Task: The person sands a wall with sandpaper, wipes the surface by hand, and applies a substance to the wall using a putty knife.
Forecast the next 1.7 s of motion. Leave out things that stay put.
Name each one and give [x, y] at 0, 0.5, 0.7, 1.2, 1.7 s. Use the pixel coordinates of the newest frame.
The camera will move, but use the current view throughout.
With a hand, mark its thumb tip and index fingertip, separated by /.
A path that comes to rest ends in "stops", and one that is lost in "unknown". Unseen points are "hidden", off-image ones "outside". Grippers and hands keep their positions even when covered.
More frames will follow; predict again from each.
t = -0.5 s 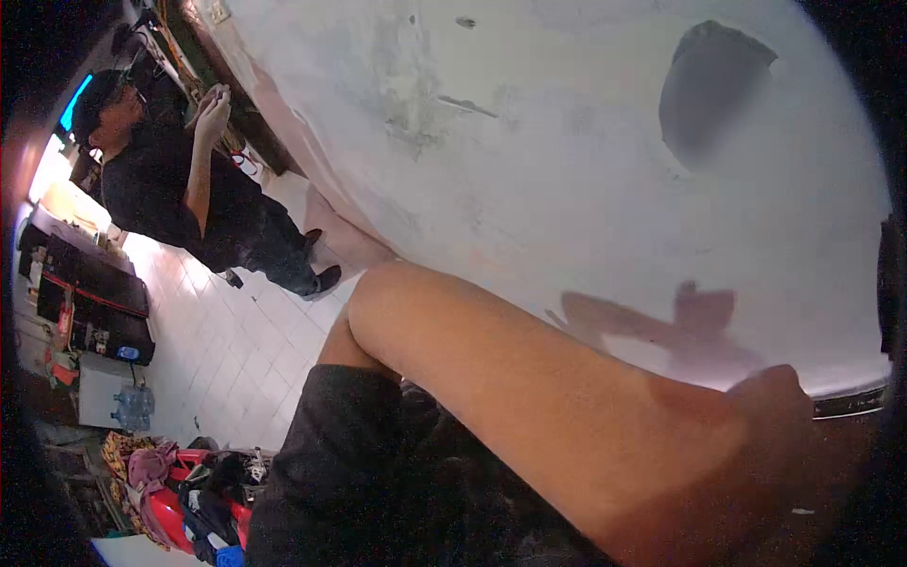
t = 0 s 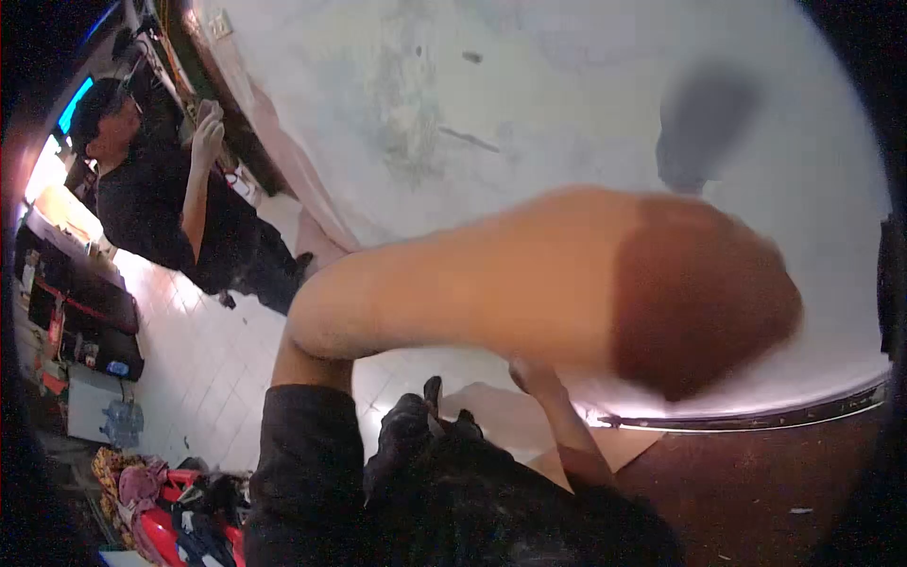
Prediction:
folded piece of sandpaper: hidden [627, 208] [542, 137] [589, 168] [621, 187]
left hand: [680, 360]/[697, 336] outside outside outside outside
right hand: [517, 360]/[515, 338] [617, 211]/[613, 175] [562, 166]/[548, 127] [587, 178]/[589, 163] [610, 190]/[606, 167]

